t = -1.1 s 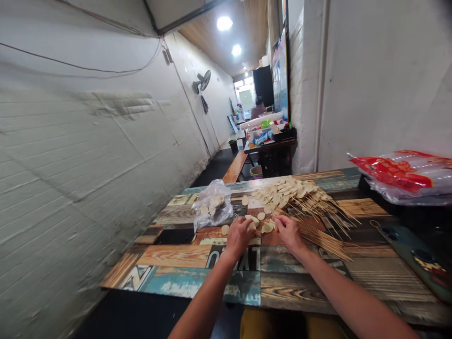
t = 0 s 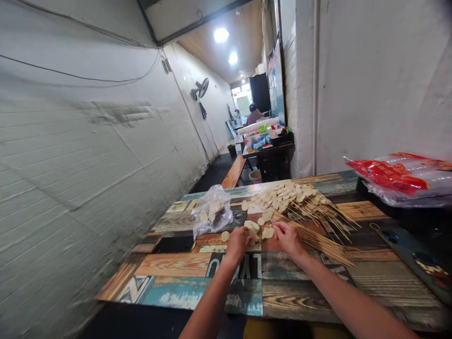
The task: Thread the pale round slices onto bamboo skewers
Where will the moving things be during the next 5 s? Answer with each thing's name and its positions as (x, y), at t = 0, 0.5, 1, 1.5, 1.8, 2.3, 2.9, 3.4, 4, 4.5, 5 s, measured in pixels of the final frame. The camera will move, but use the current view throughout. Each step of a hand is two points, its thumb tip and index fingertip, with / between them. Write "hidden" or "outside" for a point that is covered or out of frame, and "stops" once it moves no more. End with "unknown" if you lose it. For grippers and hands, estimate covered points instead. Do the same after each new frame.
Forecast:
bamboo skewer: (274, 224) (274, 224) (274, 224) (258, 235) (256, 237) (256, 237) (257, 237) stops
pale round slice: hidden hidden (246, 234) (234, 216) (231, 215) (231, 213) (233, 214) stops
left hand: (248, 238)/(248, 231) (250, 240)/(246, 230) (251, 242)/(245, 239) (239, 215)/(235, 213) (233, 214)/(232, 214) (233, 215)/(232, 213) (236, 215)/(234, 214) (236, 215)/(234, 214) (233, 213)/(232, 214) (235, 213)/(233, 215) (239, 214)/(238, 216)
right hand: (272, 225)/(270, 230) (273, 225)/(270, 230) (272, 224)/(271, 231) (264, 241)/(263, 249) (263, 243)/(263, 250) (263, 243)/(263, 250) (263, 242)/(263, 250) (263, 241)/(264, 251) (262, 241)/(260, 244) stops

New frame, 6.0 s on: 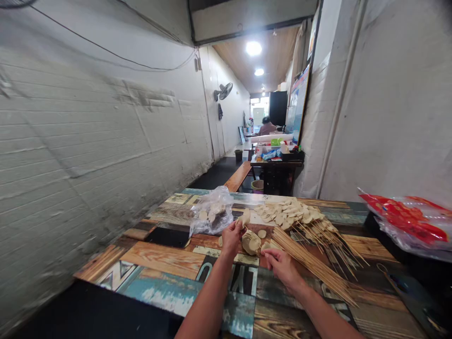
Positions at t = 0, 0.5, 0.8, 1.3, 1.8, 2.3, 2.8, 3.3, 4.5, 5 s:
bamboo skewer: (258, 245) (257, 247) (256, 246) (260, 243) (258, 243) (259, 243) (259, 241) (259, 243) (272, 241) (272, 241)
pale round slice: (243, 219) (243, 222) (243, 222) (244, 223) (239, 220) (242, 219) (243, 219) (254, 240) (264, 232) (265, 232)
left hand: (243, 220)/(244, 220) (240, 217)/(240, 218) (239, 217)/(239, 219) (247, 223)/(244, 221) (241, 220)/(238, 219) (240, 219)/(240, 220) (237, 217)/(239, 218) (246, 221)/(247, 223) (250, 248)/(246, 238) (247, 246)/(246, 238)
right hand: (262, 252)/(259, 255) (261, 252)/(257, 256) (263, 254)/(256, 253) (265, 252)/(257, 248) (265, 254)/(258, 250) (265, 254)/(258, 250) (263, 251)/(257, 248) (264, 251)/(258, 254) (273, 243)/(268, 244) (272, 243)/(268, 245)

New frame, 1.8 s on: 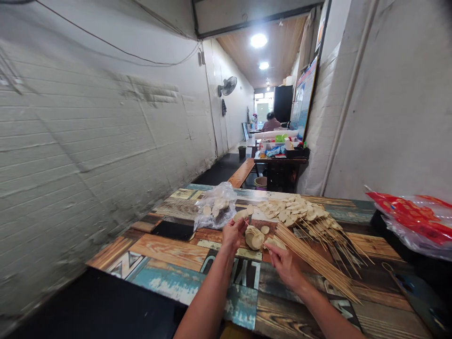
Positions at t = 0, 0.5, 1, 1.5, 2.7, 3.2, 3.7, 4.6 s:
bamboo skewer: (261, 239) (262, 239) (262, 237) (262, 239) (275, 237) (275, 238) (275, 238) (259, 245)
pale round slice: (242, 216) (245, 215) (246, 215) (257, 236) (267, 228) (268, 228) (268, 228) (248, 231)
pale round slice: hidden hidden hidden hidden hidden (249, 236) (251, 233) (236, 218)
left hand: (245, 215)/(241, 215) (244, 215)/(243, 216) (240, 213)/(243, 214) (250, 217)/(250, 219) (253, 244)/(249, 234) (249, 242)/(249, 233) (251, 241)/(251, 236) (236, 216)/(232, 217)
right hand: (268, 250)/(261, 245) (268, 250)/(260, 246) (266, 247)/(259, 244) (267, 247)/(261, 250) (276, 239)/(271, 240) (275, 239)/(271, 241) (276, 239)/(271, 241) (265, 252)/(263, 260)

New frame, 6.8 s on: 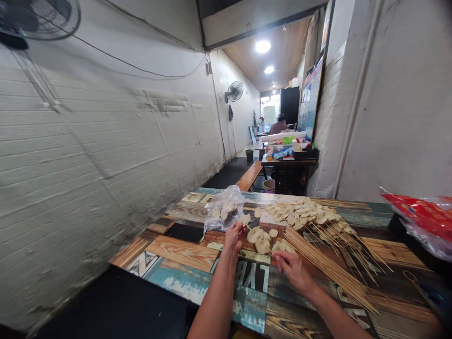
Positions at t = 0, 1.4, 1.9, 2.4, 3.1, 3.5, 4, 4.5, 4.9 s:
left hand: (244, 221)/(241, 221) (247, 220)/(245, 223) (250, 219)/(248, 222) (246, 218)/(246, 221) (244, 217)/(245, 220) (244, 217)/(244, 218) (246, 218)/(245, 220) (248, 218)/(248, 221) (248, 218)/(249, 217)
right hand: (274, 254)/(271, 263) (275, 253)/(272, 259) (275, 251)/(272, 260) (274, 251)/(271, 261) (275, 251)/(270, 254) (273, 251)/(270, 258) (274, 251)/(270, 256) stops

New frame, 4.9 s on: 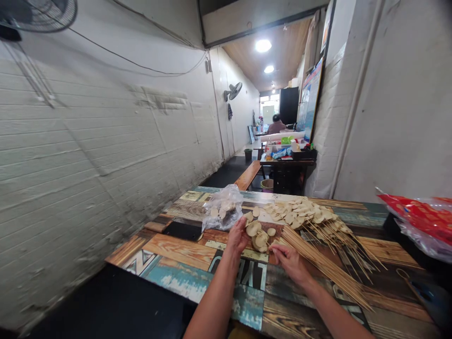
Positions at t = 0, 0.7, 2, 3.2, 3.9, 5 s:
bamboo skewer: (268, 244) (271, 240) (274, 242) (279, 241) (288, 238) (265, 247)
pale round slice: (254, 228) (264, 232) (270, 235) (273, 235) (283, 230) (260, 241)
pale round slice: (248, 218) (257, 221) (265, 229) (268, 228) (278, 223) (252, 234)
pale round slice: hidden hidden hidden hidden (259, 234) (240, 218)
left hand: (246, 217)/(247, 216) (251, 217)/(255, 219) (253, 215)/(259, 219) unknown
right hand: (271, 247)/(267, 251) (272, 243)/(268, 248) (273, 243)/(274, 253) (277, 241)/(276, 249) (285, 236)/(284, 245) (272, 252)/(275, 265)

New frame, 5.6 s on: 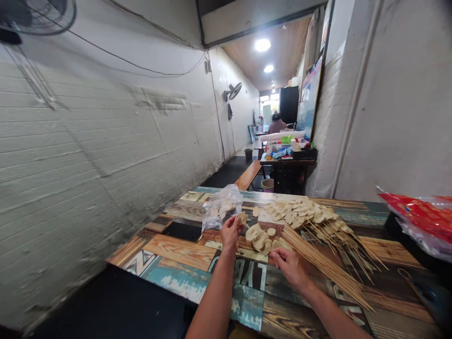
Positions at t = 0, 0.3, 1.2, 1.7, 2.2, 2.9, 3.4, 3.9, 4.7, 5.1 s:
bamboo skewer: (266, 247) (266, 247) (266, 247) (267, 246) (267, 247) (268, 246) (267, 246) (272, 244) stops
pale round slice: (260, 240) (260, 241) (259, 239) (260, 239) (259, 238) (260, 237) (260, 237) (264, 233) (270, 233) (272, 232)
pale round slice: (253, 233) (253, 233) (253, 231) (255, 231) (254, 230) (256, 229) (256, 230) (259, 224) (265, 227) (266, 227)
pale round slice: (242, 218) (242, 219) (246, 218) (248, 218) (249, 219) (251, 220) (251, 221) (254, 215) (258, 219) (260, 218)
right hand: (271, 252)/(274, 264) (271, 251)/(274, 265) (270, 251)/(272, 261) (271, 251)/(273, 262) (270, 249)/(269, 259) (269, 250)/(271, 262) (269, 249)/(271, 261) (272, 246)/(271, 254) (274, 244)/(274, 254) (274, 243)/(274, 254)

